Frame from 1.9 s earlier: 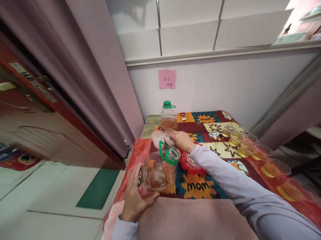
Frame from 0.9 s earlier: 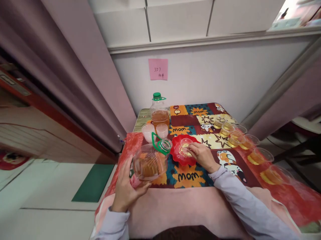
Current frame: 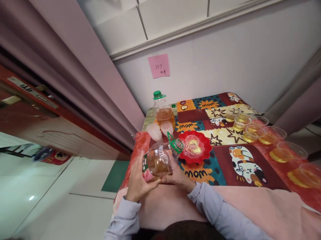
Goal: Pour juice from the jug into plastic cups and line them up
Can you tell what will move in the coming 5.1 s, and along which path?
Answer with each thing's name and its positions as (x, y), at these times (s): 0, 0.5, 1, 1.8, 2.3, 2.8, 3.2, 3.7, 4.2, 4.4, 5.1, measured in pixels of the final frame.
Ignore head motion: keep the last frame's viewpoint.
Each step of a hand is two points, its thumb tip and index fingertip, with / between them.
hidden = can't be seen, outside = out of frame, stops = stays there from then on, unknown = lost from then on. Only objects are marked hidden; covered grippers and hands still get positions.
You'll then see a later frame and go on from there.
left hand: (158, 176)/(143, 152) (159, 181)/(149, 152) (158, 176)/(149, 152) (160, 174)/(150, 149) (159, 174)/(150, 150) (160, 173)/(151, 149) (160, 172)/(151, 148) (161, 172)/(151, 148) (160, 171)/(153, 148) stops
right hand: (162, 183)/(163, 148) (164, 177)/(162, 151) (166, 174)/(157, 160) (171, 170)/(160, 159) (171, 169)/(159, 159) (172, 168)/(159, 161) (173, 167)/(159, 161) (173, 166)/(159, 160) (174, 166)/(159, 160) (174, 166)/(158, 161) (175, 165)/(160, 157)

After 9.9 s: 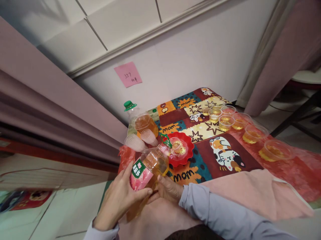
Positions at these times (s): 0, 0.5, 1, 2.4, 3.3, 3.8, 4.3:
open juice jug with pink label and green handle: (147, 171) (147, 171) (148, 171) (143, 178) stops
small clear plastic cup: (177, 147) (177, 147) (177, 147) (176, 147) (212, 120) (236, 127) (236, 128)
left hand: (147, 186)/(136, 160) (145, 186)/(136, 160) (147, 185)/(136, 160) (145, 200)/(126, 173) (143, 196)/(125, 172) stops
right hand: (159, 176)/(144, 171) (159, 176)/(144, 171) (157, 177)/(147, 170) (174, 150)/(171, 138) (208, 131)/(205, 113) (232, 135)/(232, 120) (231, 133)/(232, 119)

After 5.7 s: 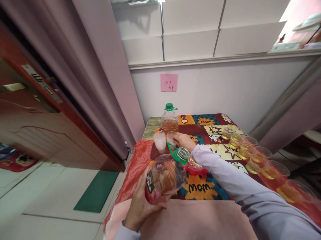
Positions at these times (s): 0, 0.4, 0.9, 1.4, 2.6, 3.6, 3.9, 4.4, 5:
open juice jug with pink label and green handle: (165, 177) (164, 176) (164, 174) (164, 173) (170, 171) (171, 170) stops
small clear plastic cup: (171, 139) (176, 128) (195, 157) stops
left hand: (165, 206)/(147, 168) (164, 205)/(148, 168) (164, 199)/(147, 165) (165, 197)/(149, 164) (171, 184)/(159, 159) (168, 181)/(159, 156) (169, 180)/(159, 156) (170, 179)/(160, 155) (173, 179)/(163, 154)
right hand: (174, 140)/(173, 143) (181, 132)/(179, 133) (199, 156)/(197, 159) (193, 164)/(189, 154) (177, 189)/(164, 178) (179, 182)/(164, 179) stops

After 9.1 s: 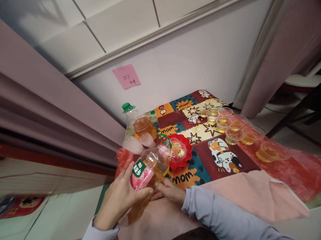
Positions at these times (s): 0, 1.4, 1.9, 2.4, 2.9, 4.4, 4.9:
open juice jug with pink label and green handle: (148, 171) (148, 172) (148, 172) (149, 171) (143, 178) hidden hidden
small clear plastic cup: (176, 149) (176, 149) (176, 149) (176, 149) (176, 149) (197, 144) (244, 146)
right hand: (154, 184)/(143, 184) (154, 184)/(144, 184) (154, 184)/(144, 183) (153, 183)/(148, 177) (148, 200)/(149, 173) (196, 148)/(194, 132) (240, 149)/(243, 134)

